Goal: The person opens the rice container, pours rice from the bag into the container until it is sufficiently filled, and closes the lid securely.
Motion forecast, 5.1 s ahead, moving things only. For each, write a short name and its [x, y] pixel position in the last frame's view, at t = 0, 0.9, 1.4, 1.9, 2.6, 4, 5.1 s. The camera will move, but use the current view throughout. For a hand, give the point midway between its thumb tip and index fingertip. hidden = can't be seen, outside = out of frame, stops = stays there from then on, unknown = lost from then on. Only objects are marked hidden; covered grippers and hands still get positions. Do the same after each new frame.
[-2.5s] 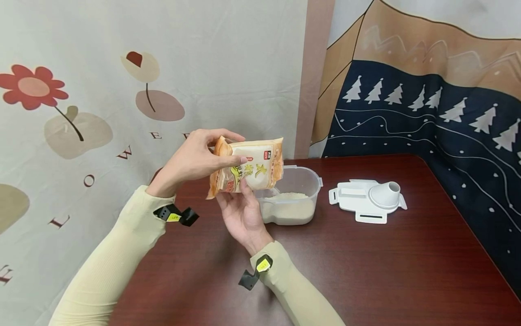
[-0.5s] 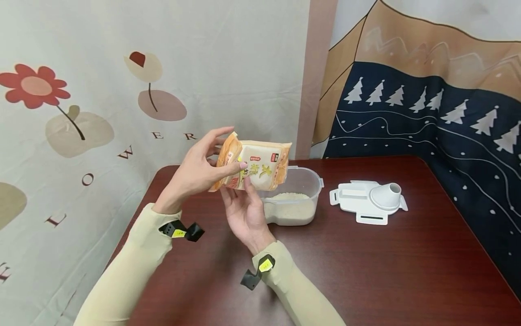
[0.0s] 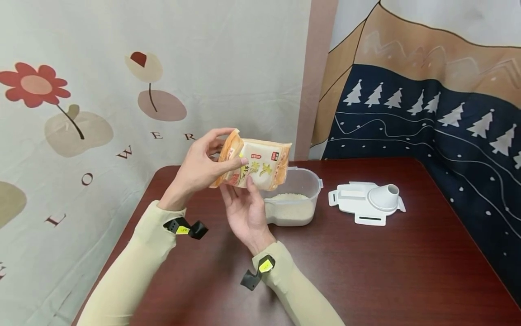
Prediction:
orange and white rice bag: [255, 164] [257, 165] [258, 171] [270, 173] [274, 172] [290, 161] [283, 160]
left hand: [234, 145] [238, 151] [248, 155] [264, 161] [270, 157] [263, 162] [259, 161]
right hand: [236, 170] [223, 200] [261, 182] [280, 159] [272, 163] [297, 149] [294, 162]

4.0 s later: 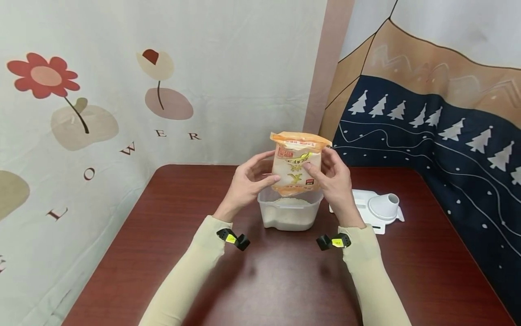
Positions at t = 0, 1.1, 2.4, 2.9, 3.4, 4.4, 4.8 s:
orange and white rice bag: [296, 165] [289, 164] [285, 173] [283, 167] [279, 163] [277, 166] [269, 179]
left hand: [270, 165] [265, 164] [264, 161] [254, 156] [243, 158] [242, 170] [243, 180]
right hand: [303, 154] [300, 166] [295, 169] [304, 163] [297, 167] [285, 172] [277, 179]

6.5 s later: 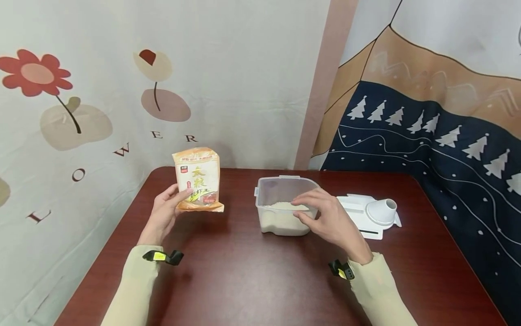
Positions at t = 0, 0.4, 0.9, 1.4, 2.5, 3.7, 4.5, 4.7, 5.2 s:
orange and white rice bag: [198, 180] [192, 188] [191, 203] [195, 209] stops
left hand: [183, 186] [176, 193] [174, 203] [177, 208] [171, 192] [238, 199] [258, 200] stops

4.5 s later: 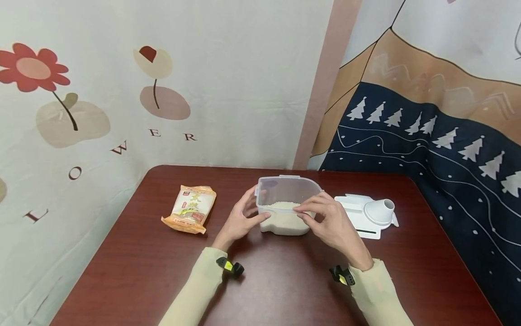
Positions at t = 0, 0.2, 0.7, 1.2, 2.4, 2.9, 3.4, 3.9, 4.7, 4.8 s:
white container lid with spout: [363, 213] [363, 213] [363, 213] [363, 213] [363, 212] [363, 212] [362, 210] [365, 199] [353, 186] [349, 186]
right hand: [291, 213] [291, 213] [292, 210] [308, 194] [336, 203] [339, 206] [341, 201] [346, 191] [335, 176] [331, 176]

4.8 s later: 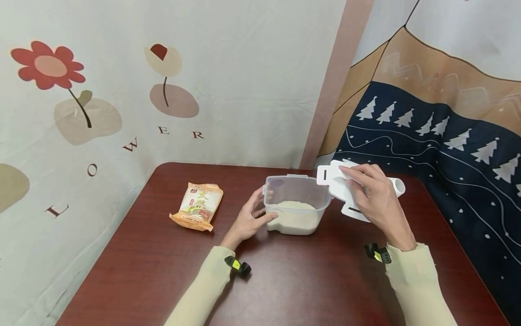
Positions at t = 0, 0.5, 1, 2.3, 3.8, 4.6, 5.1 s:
white container lid with spout: [358, 187] [338, 186] [320, 187] [297, 191] stops
right hand: [340, 177] [317, 176] [294, 177] [268, 182] [268, 181] [274, 192] [281, 211]

